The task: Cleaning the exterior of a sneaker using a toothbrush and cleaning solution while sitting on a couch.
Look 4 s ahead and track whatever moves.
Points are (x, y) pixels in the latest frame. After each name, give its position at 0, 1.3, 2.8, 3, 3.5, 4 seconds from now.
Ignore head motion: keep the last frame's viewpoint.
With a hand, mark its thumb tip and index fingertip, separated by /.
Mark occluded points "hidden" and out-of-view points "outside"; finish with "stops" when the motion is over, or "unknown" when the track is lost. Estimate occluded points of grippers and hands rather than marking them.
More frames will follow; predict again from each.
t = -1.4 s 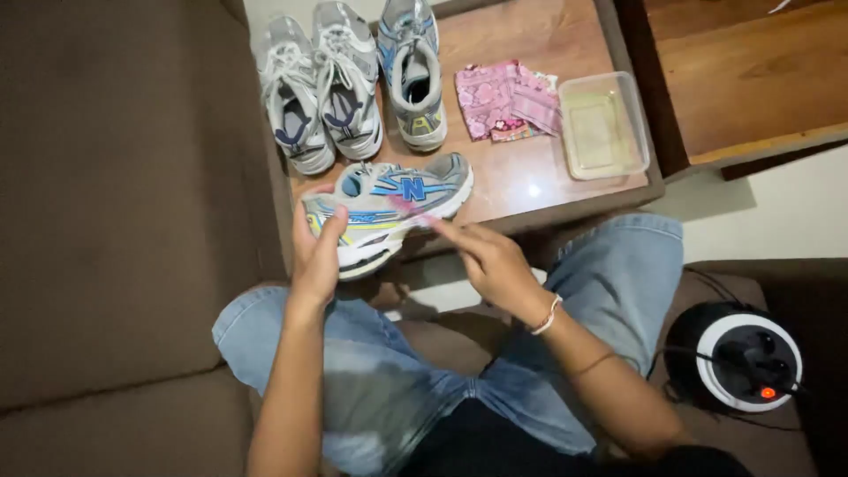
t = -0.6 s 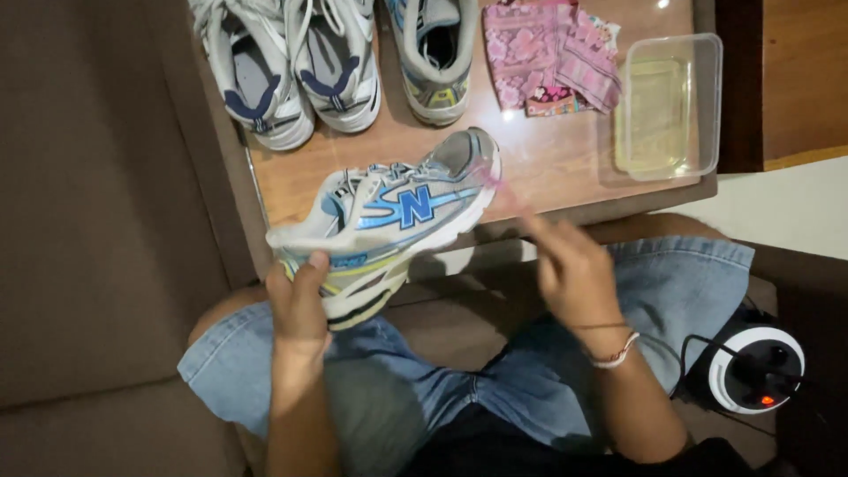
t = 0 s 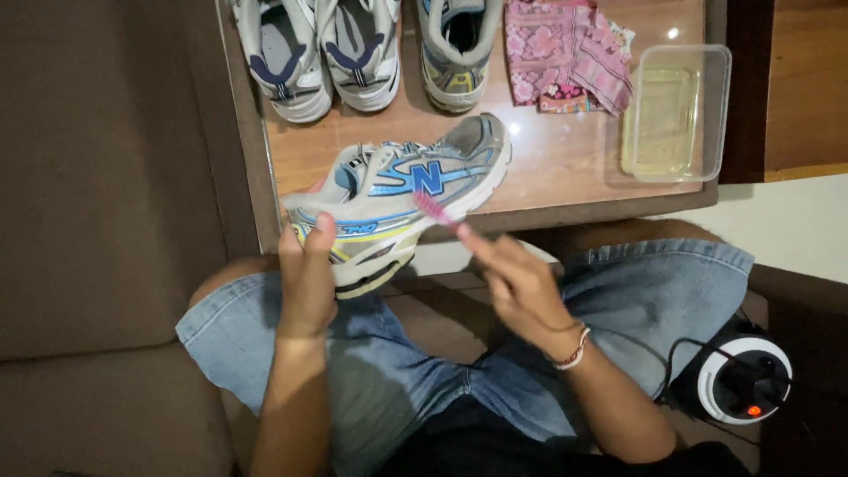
pink toothbrush: (450, 223) (488, 205) (460, 226) (514, 174) (481, 205) (523, 174)
left hand: (334, 207)/(321, 181) (335, 198)/(319, 191) (329, 214)/(354, 202) (325, 211)/(355, 201) (326, 210)/(364, 209) (318, 202)/(363, 200)
right hand: (489, 260)/(463, 234) (514, 249)/(492, 218) (501, 266)/(471, 231) (543, 230)/(525, 183) (523, 253)/(493, 214) (544, 231)/(534, 180)

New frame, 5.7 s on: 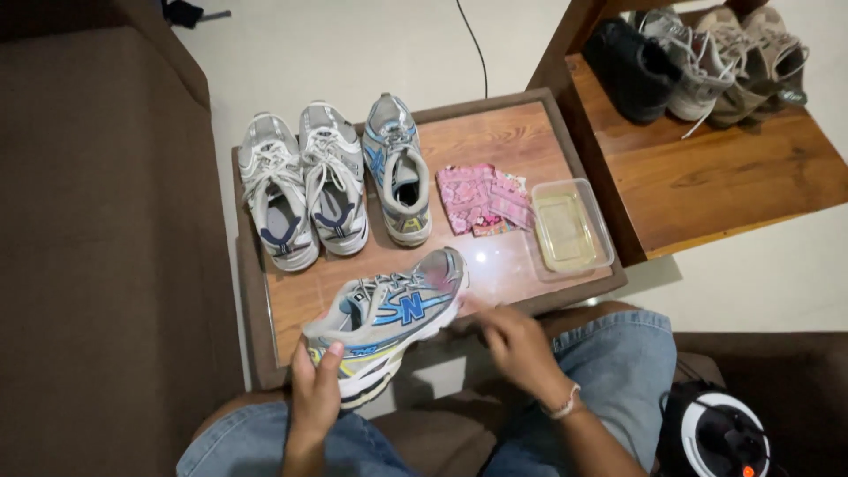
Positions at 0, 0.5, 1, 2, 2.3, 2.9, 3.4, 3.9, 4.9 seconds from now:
grey sneaker with blue N logo: (384, 322) (376, 317) (374, 312) (374, 313) (374, 311) (375, 315) (371, 316) (377, 315) (400, 293)
pink toothbrush: (461, 295) (427, 319) (460, 287) (450, 296) (443, 306) (429, 320) (452, 294) (448, 300) (479, 274)
left hand: (337, 343)/(329, 313) (319, 335)/(330, 323) (314, 334)/(331, 326) (314, 331)/(348, 322) (312, 330)/(343, 320) (318, 333)/(335, 324) (323, 329)/(338, 328) (321, 324)/(318, 322) (371, 284)/(360, 283)
right hand: (491, 329)/(465, 296) (463, 351)/(437, 324) (489, 324)/(466, 290) (486, 335)/(460, 298) (479, 336)/(452, 311) (466, 350)/(437, 323) (479, 331)/(459, 306) (475, 332)/(457, 311) (503, 308)/(482, 277)

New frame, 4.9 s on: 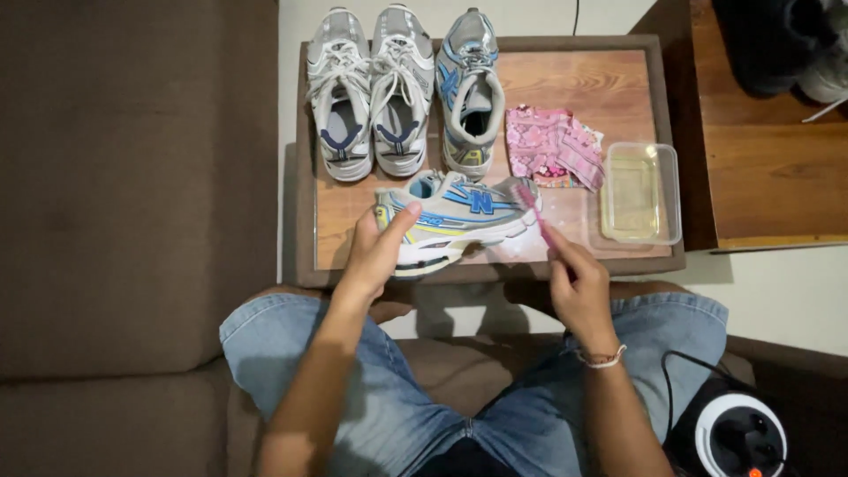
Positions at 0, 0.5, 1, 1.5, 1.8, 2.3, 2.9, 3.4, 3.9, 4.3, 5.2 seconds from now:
pink toothbrush: (541, 220) (498, 237) (512, 237) (549, 237) (555, 238) (557, 247) (557, 247) (554, 245) (495, 232) (529, 234) (517, 230)
left hand: (432, 203)/(416, 202) (418, 198)/(400, 209) (420, 204)/(405, 210) (425, 204)/(404, 216) (421, 207)/(400, 212) (395, 214)/(399, 208) (390, 207)/(399, 208) (420, 195)/(392, 202) (416, 203)/(389, 203) (419, 200)/(387, 200) (415, 208)/(386, 209)
right hand: (555, 260)/(542, 224) (519, 273)/(501, 247) (523, 275)/(513, 256) (562, 250)/(552, 238) (566, 250)/(564, 246) (376, 388)/(376, 379) (308, 376)/(325, 348) (537, 258)/(569, 244) (526, 275)/(511, 249) (537, 275)/(527, 260) (530, 269)/(521, 246)

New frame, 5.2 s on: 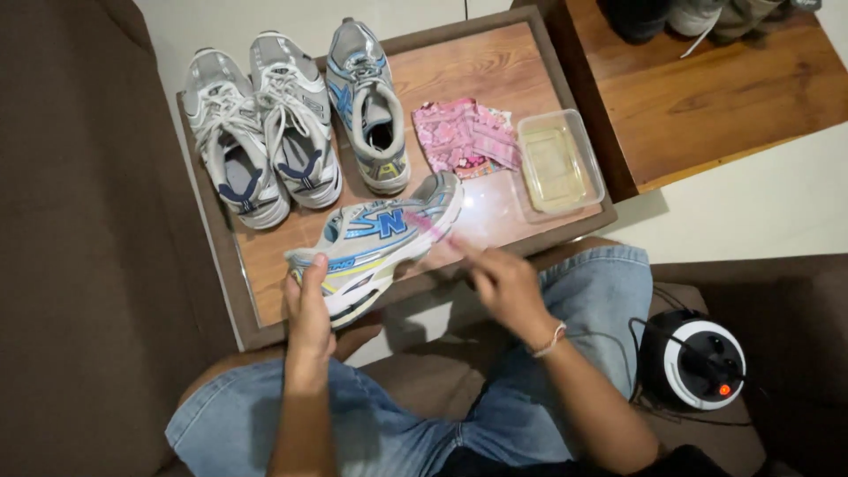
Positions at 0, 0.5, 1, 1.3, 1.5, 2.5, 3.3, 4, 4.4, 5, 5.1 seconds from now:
pink toothbrush: (444, 237) (461, 229) (419, 255) (399, 277) (396, 280) (448, 245) (472, 222) (445, 250) (432, 255) (414, 271) (432, 246)
left hand: (334, 246)/(311, 249) (328, 247)/(308, 249) (328, 243)/(307, 249) (330, 246)/(309, 244) (333, 248)/(307, 246) (325, 246)/(309, 246) (321, 246)/(312, 249) (314, 261)/(320, 255) (314, 260)/(323, 254) (314, 258)/(320, 253) (313, 258)/(329, 252)
right hand: (472, 268)/(456, 249) (482, 260)/(470, 249) (453, 287)/(436, 267) (444, 295)/(422, 277) (440, 302)/(414, 282) (481, 271)/(459, 251) (493, 250)/(480, 237) (482, 276)/(457, 252) (471, 281)/(450, 252) (448, 301)/(423, 268) (466, 284)/(447, 270)

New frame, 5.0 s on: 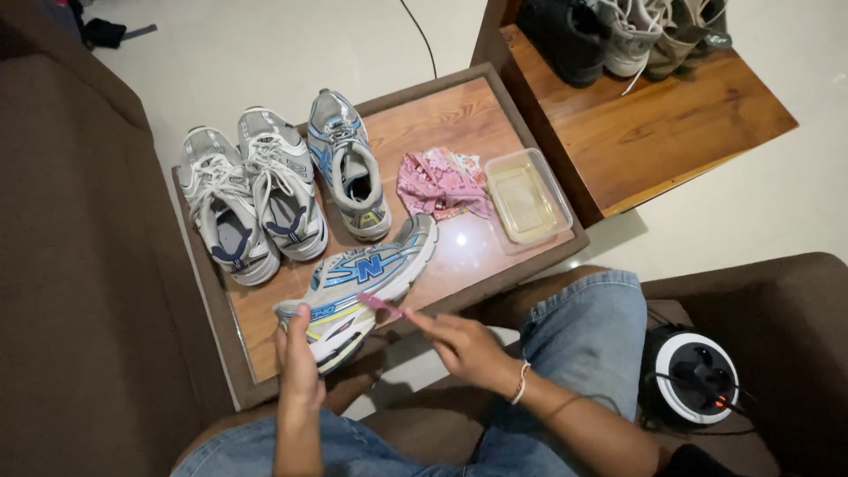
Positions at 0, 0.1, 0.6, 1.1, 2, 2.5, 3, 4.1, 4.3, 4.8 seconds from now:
pink toothbrush: (396, 311) (412, 286) (403, 302) (416, 277) (422, 276) (411, 298) (424, 281) (422, 288) (437, 283) (435, 277)
left hand: (302, 309)/(308, 303) (301, 308)/(317, 302) (306, 309)/(322, 305) stops
right hand: (435, 339)/(407, 309) (450, 321)/(431, 309) (436, 331)/(412, 302) (453, 310)/(428, 278) (462, 307)/(432, 280) (450, 324)/(422, 305) (461, 317)/(433, 288) (466, 321)/(431, 294) (471, 318)/(443, 287) (466, 312)/(440, 284)

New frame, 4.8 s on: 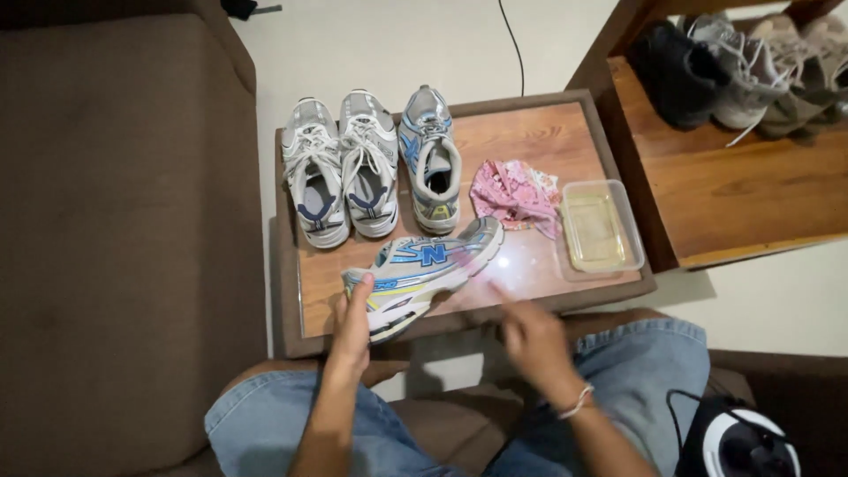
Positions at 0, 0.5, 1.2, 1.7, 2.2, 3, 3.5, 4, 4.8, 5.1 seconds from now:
grey sneaker with blue N logo: (420, 274) (420, 274) (418, 276) (419, 274) (420, 273) (420, 279) (419, 279) (422, 281) (439, 291) (433, 273)
pink toothbrush: (489, 282) (522, 266) (497, 280) (518, 259) (455, 305) (470, 289) (482, 281) (464, 302) (480, 284) (488, 277)
left hand: (368, 278)/(383, 278) (386, 265)/(371, 278) (377, 266)/(365, 278) (384, 264)/(370, 278) (387, 266)/(371, 277) (378, 281)/(375, 265) (379, 280)/(376, 267) (382, 282)/(375, 266) (401, 304)/(384, 270) (400, 310)/(380, 275)
right hand: (511, 324)/(493, 290) (541, 307)/(530, 282) (523, 315)/(503, 284) (531, 303)/(520, 285) (490, 336)/(469, 314) (496, 326)/(479, 303) (507, 321)/(489, 290) (492, 336)/(471, 309) (506, 327)/(493, 299) (509, 322)/(499, 285)

